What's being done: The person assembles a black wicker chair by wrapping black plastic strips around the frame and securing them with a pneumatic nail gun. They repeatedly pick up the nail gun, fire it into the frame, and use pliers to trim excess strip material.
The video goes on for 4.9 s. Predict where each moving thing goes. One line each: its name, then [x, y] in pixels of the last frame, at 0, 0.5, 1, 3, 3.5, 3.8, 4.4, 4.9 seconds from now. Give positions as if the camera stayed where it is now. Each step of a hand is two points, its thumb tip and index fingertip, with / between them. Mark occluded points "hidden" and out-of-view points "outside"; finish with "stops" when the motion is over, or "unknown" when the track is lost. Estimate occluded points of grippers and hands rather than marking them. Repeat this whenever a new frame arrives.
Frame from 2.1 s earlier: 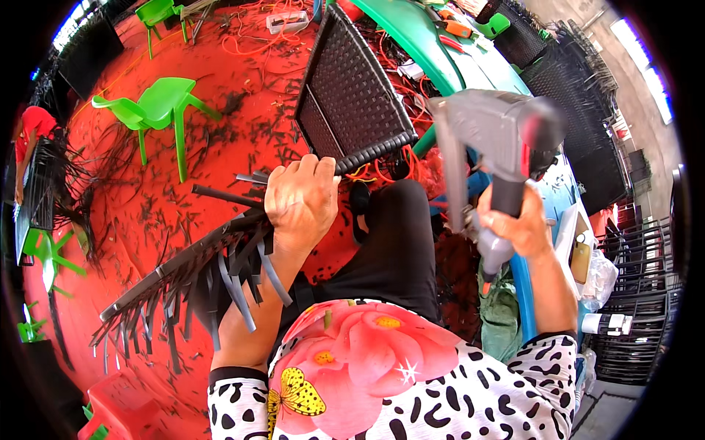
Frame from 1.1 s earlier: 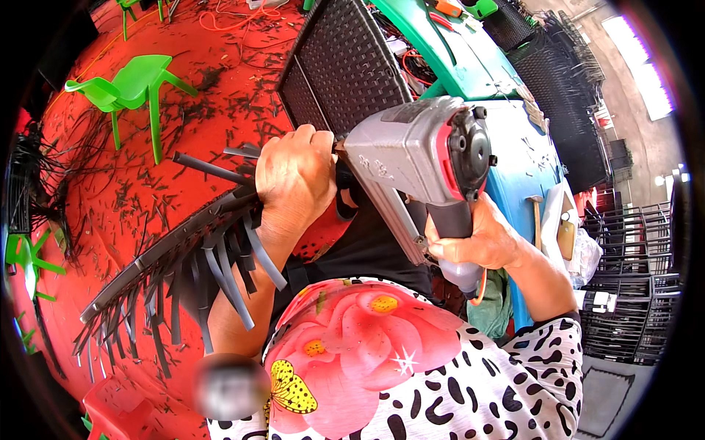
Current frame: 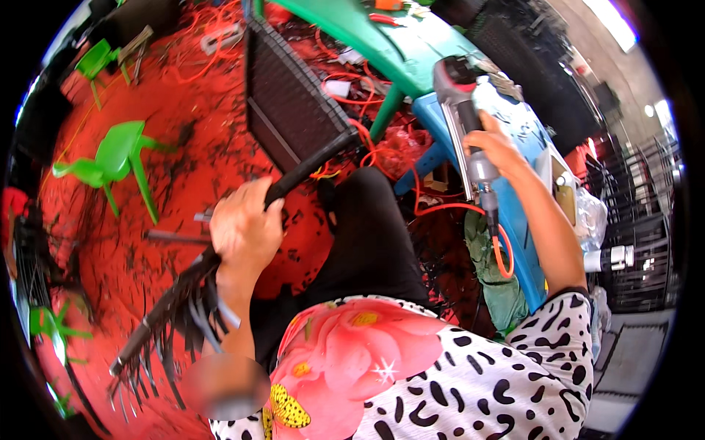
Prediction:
grey pneumatic nail gun: [465, 121] [472, 102] [463, 113] stops
yellow-handled pliers: hidden [556, 264] hidden [300, 167] [502, 135] [515, 185] stops
black wicker chair frame: [295, 176] [292, 155] [280, 146] [272, 185] [289, 175] [282, 175] [266, 196] [272, 195]
left hand: [280, 199]/[272, 179] [252, 185]/[238, 155] [232, 169]/[221, 142] [268, 202]/[248, 146] [271, 197]/[248, 152] [266, 197]/[235, 152] [231, 210]/[212, 163] [332, 260]/[336, 245]
right hand: [466, 139]/[467, 119] [454, 114]/[467, 104] [545, 205]/[544, 202] [336, 170]/[328, 144] [490, 140]/[504, 137] [508, 159]/[521, 154] [287, 213]/[284, 196] [284, 188]/[301, 182]

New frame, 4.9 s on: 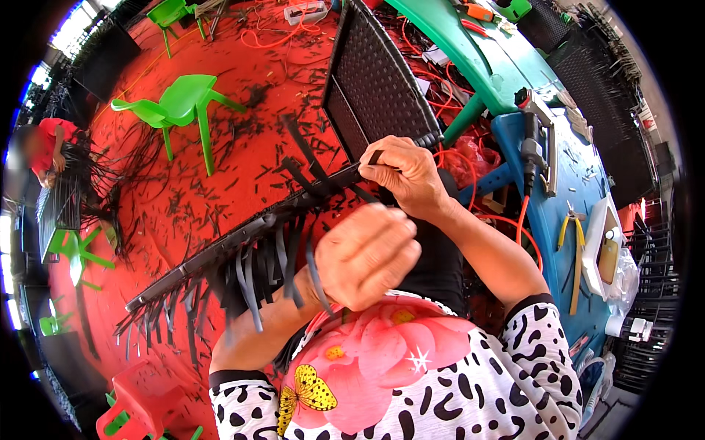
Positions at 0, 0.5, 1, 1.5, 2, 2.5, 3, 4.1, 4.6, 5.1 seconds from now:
black wicker chair frame: [344, 178] [342, 177] [357, 165] [362, 169] [362, 178] [368, 176] [369, 174] [361, 167] [378, 143] [359, 172]
left hand: [394, 256]/[403, 242] [423, 269]/[434, 256] [349, 181]/[343, 170] [361, 193]/[345, 184] [363, 192]/[344, 188] [348, 199]/[352, 173] [340, 197]/[352, 174] [327, 185]/[347, 160] [336, 187]/[350, 167] [335, 186]/[346, 163]
right hand: [358, 174]/[376, 171] [357, 166]/[376, 166] [365, 168]/[373, 166] [367, 176]/[390, 196] [339, 144]/[360, 163] [323, 145]/[346, 149] [345, 151]/[322, 142] [345, 161]/[327, 165] [362, 191]/[362, 176] [359, 193]/[363, 188]

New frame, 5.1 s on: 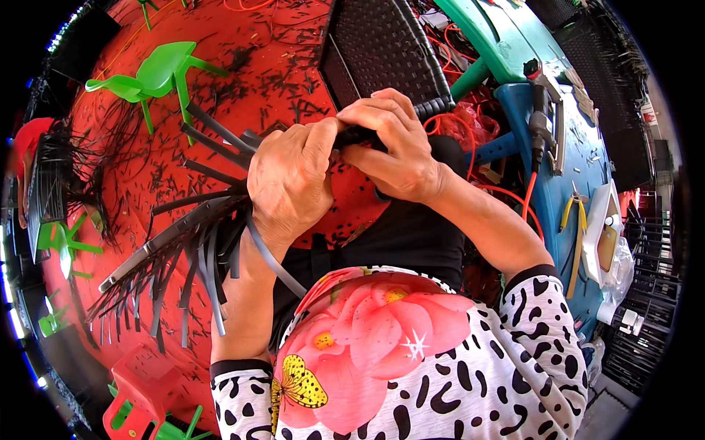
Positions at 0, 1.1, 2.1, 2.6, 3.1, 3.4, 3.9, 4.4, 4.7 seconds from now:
grey pneumatic nail gun: [543, 112] [543, 112] [548, 100] [528, 142] [445, 180] [439, 181] [438, 179] [437, 177] [433, 171]
black wicker chair frame: [352, 134] [357, 137] [349, 134] [357, 137] [340, 127] [339, 129] [343, 127] [342, 129] [338, 131]
left hand: [323, 151]/[337, 123] [332, 157]/[334, 136] [328, 154]/[321, 109] [336, 150]/[325, 94] [331, 143]/[308, 81] [334, 145]/[309, 82] [334, 140]/[318, 84] [329, 142]/[315, 81] [328, 146]/[311, 84]
right hand: [352, 160]/[356, 154] [323, 133]/[341, 131] [533, 97]/[541, 96] [522, 223]/[507, 162] [445, 283]/[423, 235] [438, 278]/[420, 236] [439, 275]/[421, 221] [447, 281]/[431, 242] [445, 275]/[426, 225]

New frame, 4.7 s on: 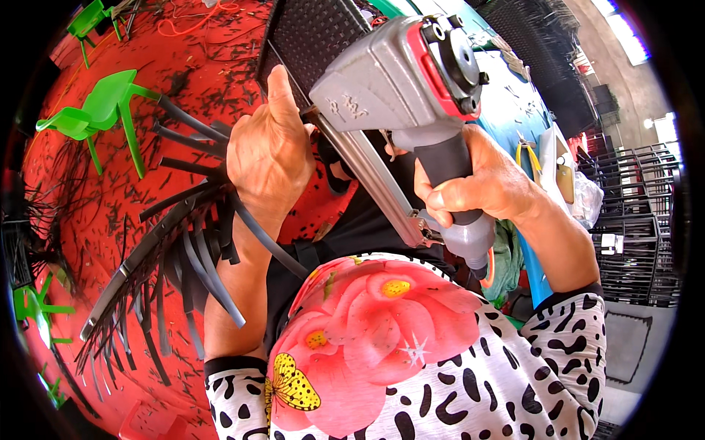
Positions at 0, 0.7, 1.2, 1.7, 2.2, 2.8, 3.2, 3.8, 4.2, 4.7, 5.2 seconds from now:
grey pneumatic nail gun: [408, 110] [406, 104] [500, 80] [473, 74] stops
yellow-handled pliers: [527, 156] [527, 156] [527, 156] [527, 156] [527, 150] [498, 89] [347, 102] [387, 114] [473, 126] [528, 140] [528, 140]
black wicker chair frame: [305, 108] [302, 106] [311, 111] [316, 104] [317, 92] [313, 112] [304, 118] [309, 115] [320, 110] [307, 118] [299, 125]
left hand: [294, 128]/[279, 65] [302, 127]/[272, 62] [296, 130]/[270, 64] [281, 132]/[258, 73] [268, 119]/[256, 66] [280, 131]/[282, 85] [289, 133]/[293, 89] [276, 130]/[280, 86] [305, 123]/[282, 85] [282, 132]/[261, 89] [278, 128]/[272, 85]
right hand: [439, 201]/[406, 169] [435, 194]/[405, 159] [505, 96]/[493, 69] [467, 76]/[481, 67] [512, 151]/[528, 149] [486, 99]/[493, 78] [366, 122]/[360, 92] [393, 117]/[390, 91] [525, 129]/[539, 130] [333, 139]/[334, 114] [316, 145]/[326, 127]

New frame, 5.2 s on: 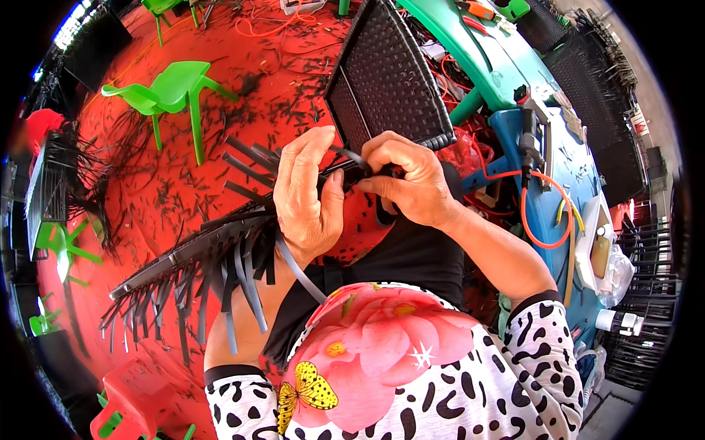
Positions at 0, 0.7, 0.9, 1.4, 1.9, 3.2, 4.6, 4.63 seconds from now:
black wicker chair frame: [348, 169] [368, 165] [364, 165] [364, 168] [367, 166] [369, 156] [359, 163] [358, 163]
left hand: [330, 168]/[328, 131] [355, 189]/[351, 172] [354, 189]/[350, 172] [351, 186]/[348, 158] [336, 185]/[351, 158] [332, 174]/[351, 151] [346, 185]/[345, 168] [347, 187]/[345, 171]
right hand: [361, 189]/[372, 175] [382, 163]/[395, 178] [370, 161]/[388, 174] [325, 121]/[344, 124] [323, 143]/[327, 134] [341, 146]/[331, 148] [371, 188]/[387, 181] [371, 185]/[386, 176]

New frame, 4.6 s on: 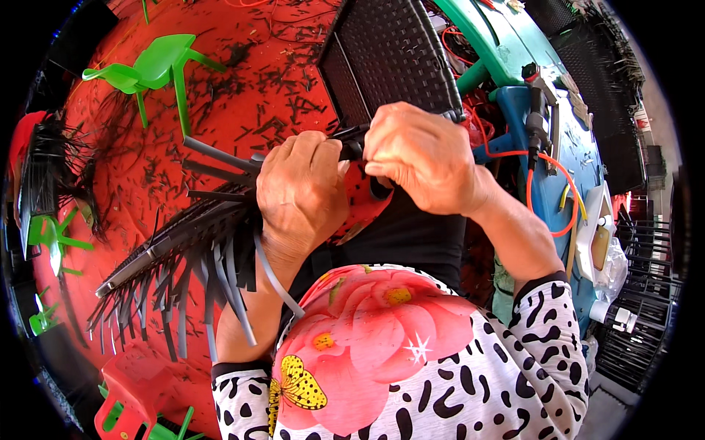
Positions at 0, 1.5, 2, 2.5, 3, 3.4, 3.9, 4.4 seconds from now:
black wicker chair frame: [352, 139] [343, 141] [372, 125] [365, 122] [367, 128] [357, 143] [361, 145] [354, 129]
pointed flat metal weaving tool: hidden hidden [584, 320] [584, 320] [559, 325] [608, 276] [409, 291] [408, 230]
left hand: [340, 165]/[337, 147] [324, 157]/[331, 133] [306, 159]/[309, 135] [302, 156]/[303, 131] [315, 155]/[314, 134] [325, 169]/[329, 142] [334, 165]/[338, 138] [326, 152]/[329, 124]
right hand: [367, 165]/[386, 156] [357, 153]/[358, 129] [581, 195]/[585, 192] [567, 232]/[570, 228] [554, 319]/[554, 322] [606, 286]/[604, 280] [386, 273]/[384, 266] [355, 223]/[379, 227]

